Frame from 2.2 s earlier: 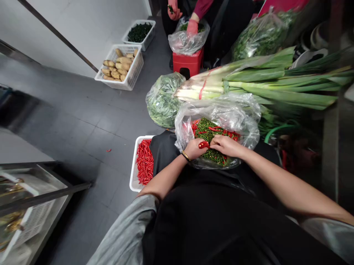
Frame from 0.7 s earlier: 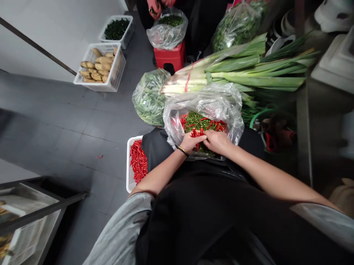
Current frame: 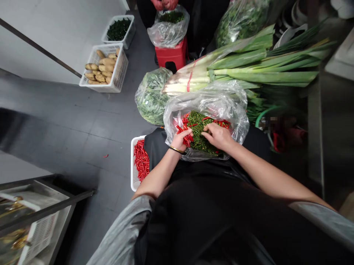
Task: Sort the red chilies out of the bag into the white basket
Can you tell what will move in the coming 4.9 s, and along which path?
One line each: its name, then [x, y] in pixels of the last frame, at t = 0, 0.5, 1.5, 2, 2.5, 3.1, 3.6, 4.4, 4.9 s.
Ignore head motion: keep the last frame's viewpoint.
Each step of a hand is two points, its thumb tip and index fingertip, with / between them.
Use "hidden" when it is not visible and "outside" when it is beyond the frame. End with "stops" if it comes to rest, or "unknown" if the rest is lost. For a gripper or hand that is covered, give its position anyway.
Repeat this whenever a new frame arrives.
bunch of red chilies: [185, 135] [199, 135] [193, 128] [199, 137] [201, 128] [200, 139] [188, 145] hidden hidden
left hand: [193, 129]/[190, 130] [210, 134]/[207, 133] [206, 132]/[200, 128] [208, 143]/[205, 138] [212, 135]/[205, 128] [213, 149]/[207, 139] [203, 155]/[197, 146] [142, 136]/[143, 133] [218, 127]/[216, 130]
right hand: [201, 135]/[202, 131] [206, 128]/[210, 132] [214, 120]/[218, 125] [209, 131]/[214, 136] unknown

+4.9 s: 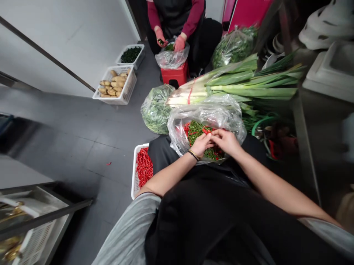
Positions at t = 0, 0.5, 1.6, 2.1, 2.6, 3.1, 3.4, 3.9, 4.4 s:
bunch of red chilies: [207, 132] [201, 143] [201, 144] [197, 139] [204, 138] [205, 140] [205, 146] [201, 145] [200, 141]
left hand: [215, 133]/[214, 136] [207, 141]/[206, 147] [212, 150]/[204, 150] [204, 142]/[200, 143] [215, 142]/[210, 141] [217, 140]/[212, 145] [217, 152]/[208, 154] [210, 142]/[204, 151] [212, 145]/[208, 143]
right hand: [210, 136]/[209, 135] [202, 142]/[207, 144] [221, 150]/[225, 150] [214, 145]/[214, 146] [214, 134]/[218, 137] [215, 134]/[221, 137] [214, 148]/[217, 153] [214, 134]/[218, 139] [220, 147]/[222, 147]

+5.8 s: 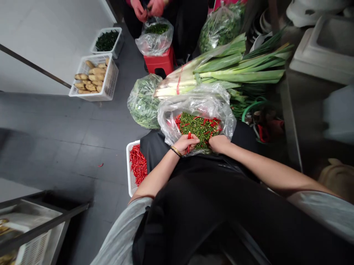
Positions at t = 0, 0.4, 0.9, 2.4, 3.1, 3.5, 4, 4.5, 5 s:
bunch of red chilies: [189, 140] [197, 140] [183, 138] [192, 138] [191, 133] [183, 137] [192, 130] [184, 135] [193, 133]
left hand: [200, 140]/[196, 142] [205, 143]/[205, 142] [186, 128]/[189, 136] [200, 134]/[194, 138] [202, 130]/[195, 132] [190, 132]/[190, 135] [204, 131]/[199, 131] [191, 130]/[189, 130] [203, 133]/[197, 133]
right hand: [210, 144]/[214, 145] [207, 143]/[212, 147] [198, 121]/[203, 115] [199, 155]/[201, 157] [200, 122]/[202, 127] [207, 129]/[208, 129] [198, 135]/[202, 138] [209, 125]/[212, 126] [202, 136]/[205, 142]

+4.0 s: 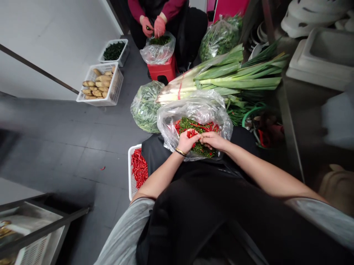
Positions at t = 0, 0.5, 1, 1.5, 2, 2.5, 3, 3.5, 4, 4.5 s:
bunch of red chilies: [191, 135] [184, 139] [192, 137] [187, 140] [184, 139] [190, 139] [188, 142] [187, 140] [189, 136] [189, 137]
left hand: [203, 136]/[198, 136] [190, 134]/[189, 134] [202, 138]/[197, 137] [194, 133]/[192, 134] [190, 135]/[187, 136] [199, 138]/[196, 140] [196, 139]/[193, 141] [193, 138]/[191, 138] [198, 135]/[195, 132] [196, 136]/[194, 134]
right hand: [198, 139]/[202, 143] [209, 130]/[212, 131] [202, 140]/[205, 146] [198, 132]/[200, 134] [200, 130]/[206, 132] [201, 133]/[205, 133] [198, 130]/[199, 128] [197, 119]/[201, 120] [198, 128]/[201, 129] [194, 126]/[195, 128]

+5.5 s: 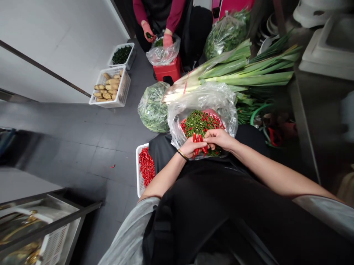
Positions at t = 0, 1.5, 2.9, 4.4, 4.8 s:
bunch of red chilies: [199, 143] [188, 136] [197, 138] hidden hidden
left hand: [208, 143]/[205, 143] [191, 133]/[191, 132] [207, 142]/[203, 140] [146, 156]/[141, 156] [203, 130]/[200, 128]
right hand: [201, 140]/[205, 141] [201, 117]/[204, 118] [204, 130]/[210, 138] [207, 124]/[210, 125] [202, 124]/[207, 126]

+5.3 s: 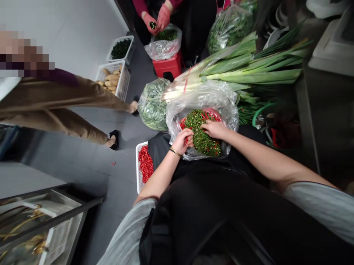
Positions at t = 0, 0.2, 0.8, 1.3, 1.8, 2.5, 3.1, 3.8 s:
bunch of red chilies: hidden hidden [203, 139] [185, 129] [190, 131] [185, 132] [186, 134] [190, 130]
left hand: [196, 131]/[193, 134] [194, 127]/[192, 131] [207, 134]/[205, 138] [191, 127]/[191, 129] [198, 128]/[198, 128] [193, 127]/[194, 129] [199, 131]/[195, 134] [196, 132]/[196, 130]
right hand: [205, 130]/[202, 127] [205, 128]/[204, 127] [205, 130]/[206, 131] [201, 125]/[203, 123] [200, 129]/[207, 134] [207, 128]/[208, 131] [202, 130]/[207, 131] [201, 127]/[204, 129]

